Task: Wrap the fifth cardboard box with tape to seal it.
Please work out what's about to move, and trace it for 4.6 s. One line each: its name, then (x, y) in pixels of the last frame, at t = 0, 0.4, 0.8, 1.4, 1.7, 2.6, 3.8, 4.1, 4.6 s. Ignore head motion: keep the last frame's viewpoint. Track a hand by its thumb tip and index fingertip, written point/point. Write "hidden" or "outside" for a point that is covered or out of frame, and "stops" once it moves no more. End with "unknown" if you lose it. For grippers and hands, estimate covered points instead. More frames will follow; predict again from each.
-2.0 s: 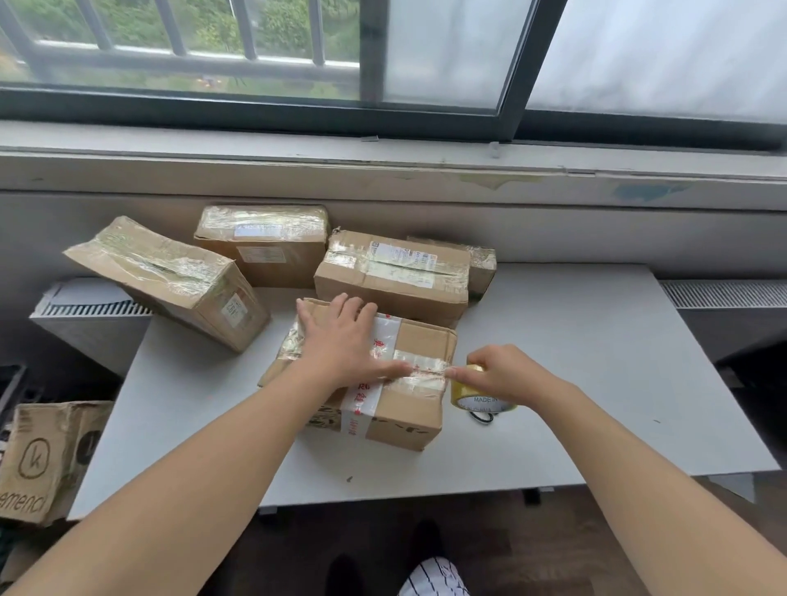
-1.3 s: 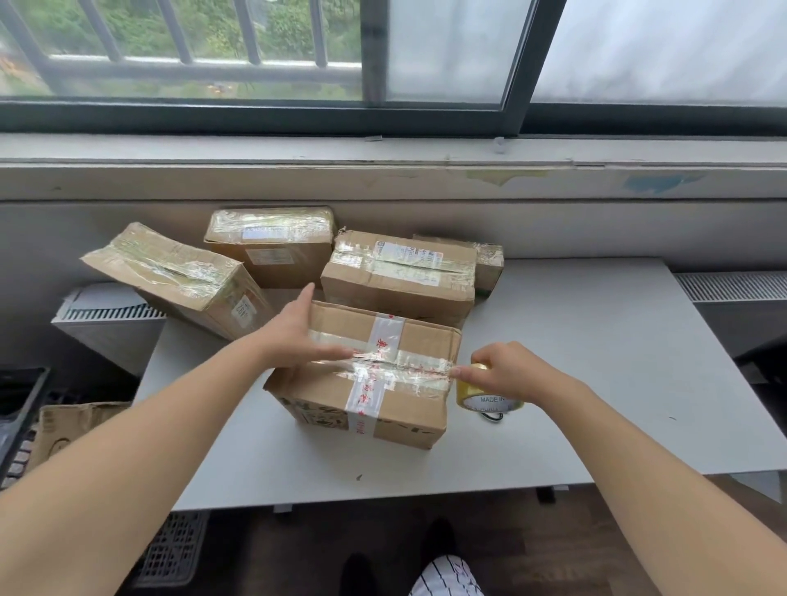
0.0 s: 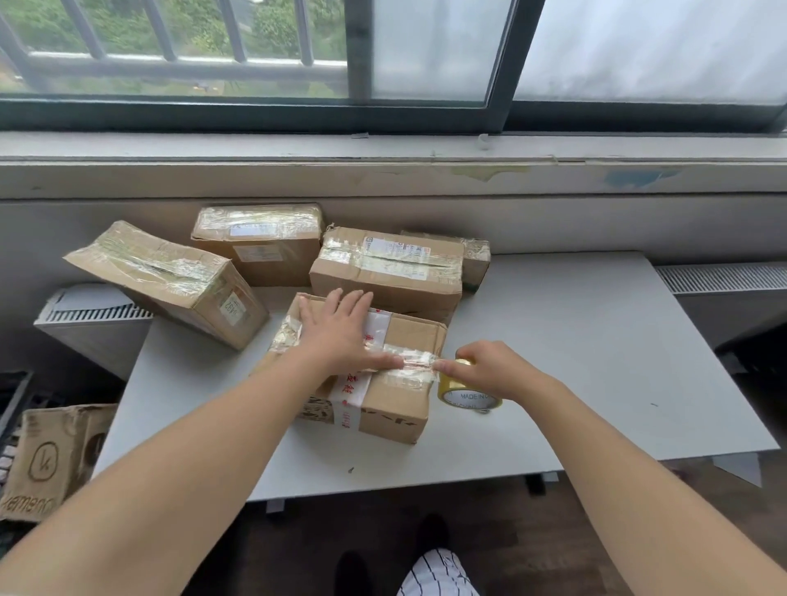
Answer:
cardboard box with red-and-white printed tape: (357, 371) (350, 366) (351, 366) (345, 381) (345, 366) (362, 358) (331, 373) (324, 373) (319, 376)
yellow tape roll: (470, 388) (467, 390) (472, 371) (311, 316) (355, 299) (454, 314) (435, 347) (424, 375) (422, 367)
left hand: (404, 357)/(371, 290) (435, 429)/(453, 327) (406, 416)/(446, 328) (328, 379)/(305, 279) (332, 372)/(297, 282) (328, 316)/(300, 276) (411, 351)/(408, 290) (395, 368)/(408, 308) (392, 359)/(404, 306)
right hand: (431, 359)/(460, 378) (433, 360)/(461, 382) (452, 333)/(487, 353) (273, 286)/(293, 296) (302, 270)/(361, 277) (409, 298)/(448, 297) (403, 317)/(436, 331) (394, 339)/(421, 365) (392, 334)/(418, 358)

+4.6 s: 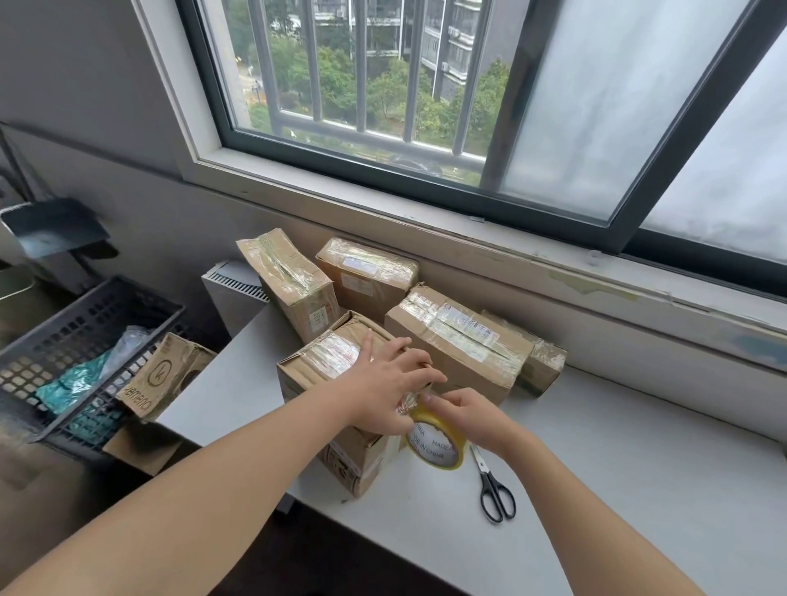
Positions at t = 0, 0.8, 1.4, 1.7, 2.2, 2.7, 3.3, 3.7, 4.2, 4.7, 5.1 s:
cardboard box with red-and-white printed tape: (347, 401) (392, 415) (411, 432) (410, 435) (409, 436) (409, 434) (396, 436) (412, 418) (374, 412) (377, 406) (377, 405)
yellow tape roll: (434, 437) (363, 362) (426, 367) (522, 407) (521, 436) (518, 437) (514, 432) (427, 343) (362, 334) (490, 397) (493, 411)
left hand: (411, 417)/(442, 375) (355, 393)/(363, 343) (369, 417)/(373, 364) (367, 418)/(374, 366) (376, 414)/(381, 359) (495, 460)/(481, 387) (497, 460)/(471, 401) (410, 380)/(409, 333) (363, 375)/(357, 330) (368, 371)/(367, 324) (371, 371)/(378, 318)
right hand: (418, 395)/(436, 428) (347, 328)/(370, 350) (391, 345)/(429, 351) (484, 377)/(528, 387) (480, 406)/(520, 419) (476, 406)/(496, 412) (483, 387)/(514, 417) (401, 288)/(423, 326) (342, 306)/(380, 325) (459, 361)/(504, 381) (460, 376)/(490, 396)

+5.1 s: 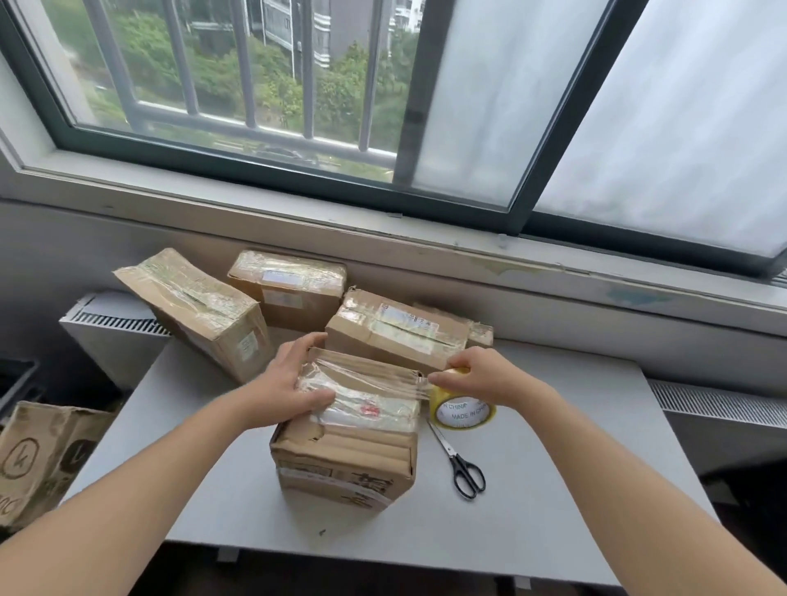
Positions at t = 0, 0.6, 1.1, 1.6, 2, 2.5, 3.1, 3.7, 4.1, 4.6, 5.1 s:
cardboard box with red-and-white printed tape: (349, 428) (372, 441) (404, 464) (438, 481) (451, 495) (453, 483) (452, 484) (470, 485) stops
yellow tape roll: (462, 403) (478, 360) (460, 336) (474, 340) (502, 355) (513, 366) (504, 380) (508, 362) (503, 367) (495, 373) (495, 364)
left hand: (337, 395)/(329, 335) (425, 423)/(445, 344) (432, 408)/(429, 360) (451, 379)/(461, 377) (485, 439)/(506, 410) (478, 420)/(478, 399) (459, 389)/(470, 400) (467, 395)/(476, 393) (469, 422)/(473, 402) (460, 418)/(467, 403) (461, 416)/(471, 401)
right hand: (427, 377)/(455, 389) (446, 342)/(468, 352) (436, 332)/(458, 328) (452, 337)/(472, 333) (483, 347)/(502, 346) (489, 358)/(519, 357) (476, 376)/(507, 368) (485, 365)/(514, 355) (478, 372)/(511, 354) (468, 376)/(497, 361) (474, 371)/(498, 350)

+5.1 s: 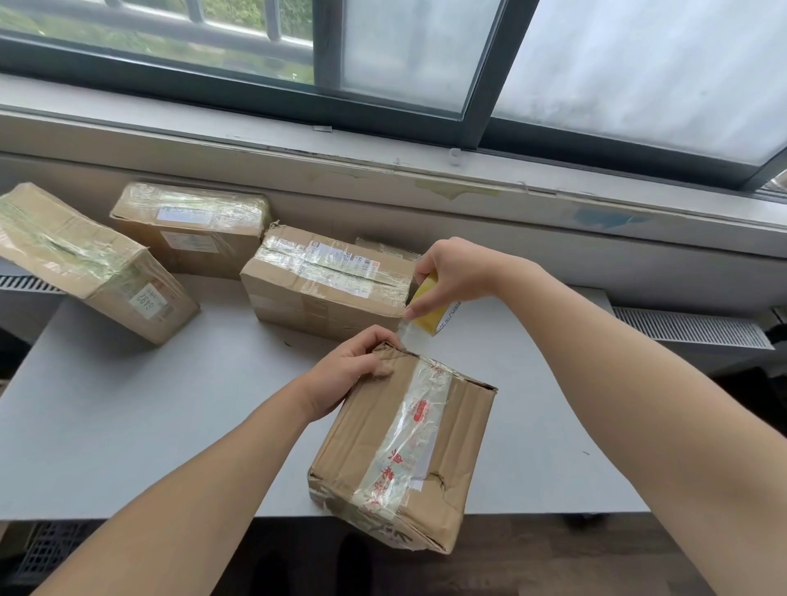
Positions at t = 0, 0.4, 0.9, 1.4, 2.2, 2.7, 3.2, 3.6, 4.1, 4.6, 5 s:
cardboard box with red-and-white printed tape: (401, 447) (402, 448) (402, 450) (414, 446) (412, 455) (400, 463) (351, 490) (329, 451) (322, 395) (330, 394) (340, 398)
yellow tape roll: (432, 307) (432, 308) (430, 329) (427, 342) (430, 350) (440, 358) (399, 347) (361, 328) (291, 343) (261, 354) (317, 344)
left hand: (390, 370)/(403, 351) (388, 369)/(402, 354) (377, 370)/(401, 358) (381, 371)/(376, 355) (409, 378)/(423, 363) (451, 456)/(434, 368) (385, 500)/(398, 378) (346, 486)/(349, 371) (240, 451)/(249, 392) (272, 386)/(237, 331) (286, 387)/(262, 332)
right hand: (404, 317)/(437, 290) (404, 317)/(436, 292) (395, 333)/(433, 318) (389, 350)/(421, 337) (395, 352)/(419, 349) (396, 350)/(439, 342) (357, 339)/(402, 330) (309, 314)/(363, 312) (239, 322)/(298, 317) (228, 329)/(264, 343) (269, 327)/(324, 324)

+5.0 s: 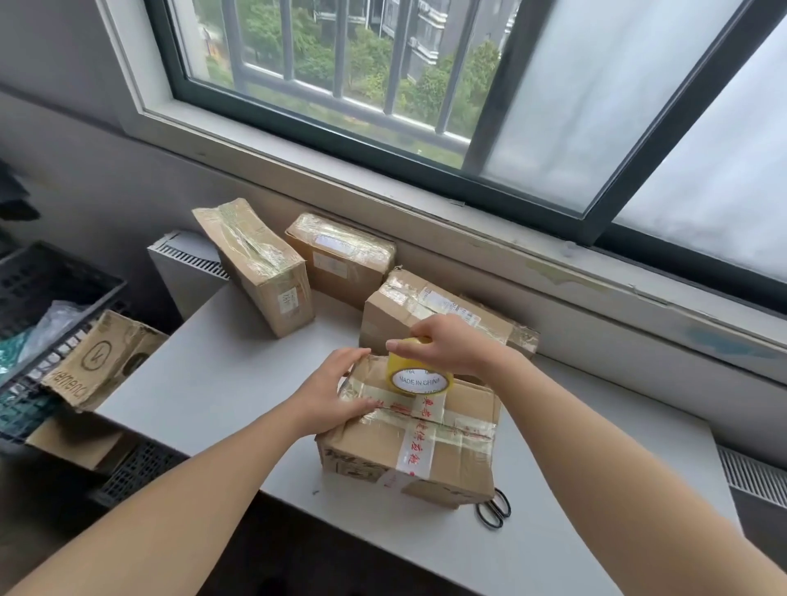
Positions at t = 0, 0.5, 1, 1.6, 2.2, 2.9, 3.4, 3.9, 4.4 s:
cardboard box with red-and-white printed tape: (412, 430) (426, 437) (438, 452) stops
yellow tape roll: (419, 370) (436, 371) (448, 362) (455, 372) (467, 386) (450, 395) (453, 394) (460, 388) (464, 376)
black-handled scissors: (492, 507) (492, 507) (492, 507) (512, 483) (510, 512) (560, 494) (417, 518) (403, 472) (410, 454)
left hand: (378, 401)/(370, 349) (394, 425)/(369, 372) (439, 370)/(434, 370) (449, 374)/(447, 377) (459, 394)/(455, 392) (444, 399)/(448, 401) (451, 397)/(462, 396) (453, 396)/(464, 395) (455, 381)/(470, 379)
right hand: (388, 344)/(428, 355) (416, 341)/(428, 350) (526, 351)/(517, 349) (525, 488)/(515, 476) (515, 514)/(517, 516) (553, 517)/(573, 524) (424, 524)/(463, 549) (407, 478)/(447, 505) (415, 455)/(452, 495)

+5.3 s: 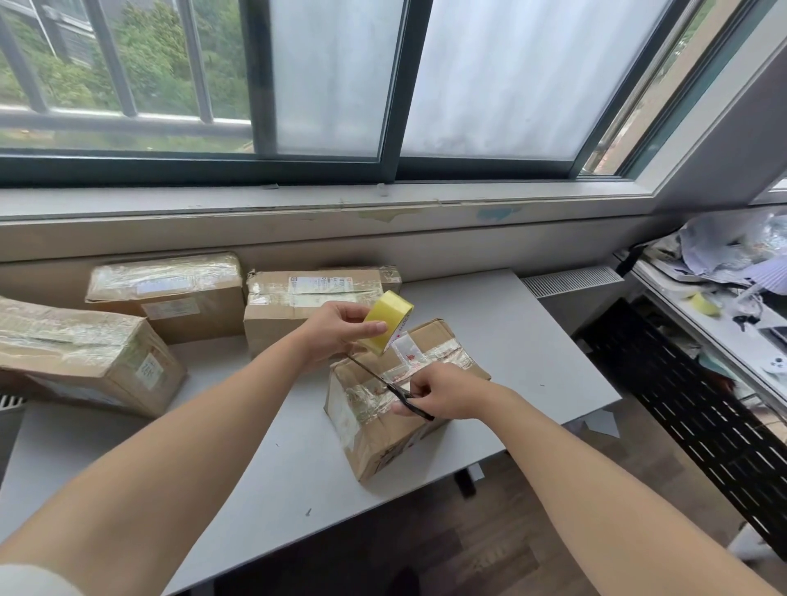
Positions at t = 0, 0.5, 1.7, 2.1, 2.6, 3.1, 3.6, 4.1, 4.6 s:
cardboard box with red-and-white printed tape: (400, 396) (400, 396) (400, 396) (400, 396) (400, 396) (400, 396) (400, 396) (400, 396) (431, 369)
yellow tape roll: (386, 322) (391, 322) (374, 297) (363, 300) (366, 316) (383, 303) (401, 298) (407, 300) (319, 296)
black-handled scissors: (395, 391) (391, 384) (398, 371) (399, 380) (415, 365) (500, 326) hidden hidden hidden
left hand: (387, 331)/(387, 328) (390, 329)/(391, 324) (375, 297)/(379, 292) (354, 296)/(363, 297) (357, 310)/(365, 311) (382, 300)/(383, 302) (408, 295)/(396, 299) (416, 297)/(404, 302) (316, 292)/(320, 291)
right hand: (388, 407)/(427, 403) (383, 396)/(421, 399) (405, 395)/(426, 364) (397, 408)/(426, 373) (404, 398)/(433, 358) (490, 331)/(517, 353) (490, 370)/(488, 373) (476, 356)/(473, 363) (358, 357)/(362, 331)

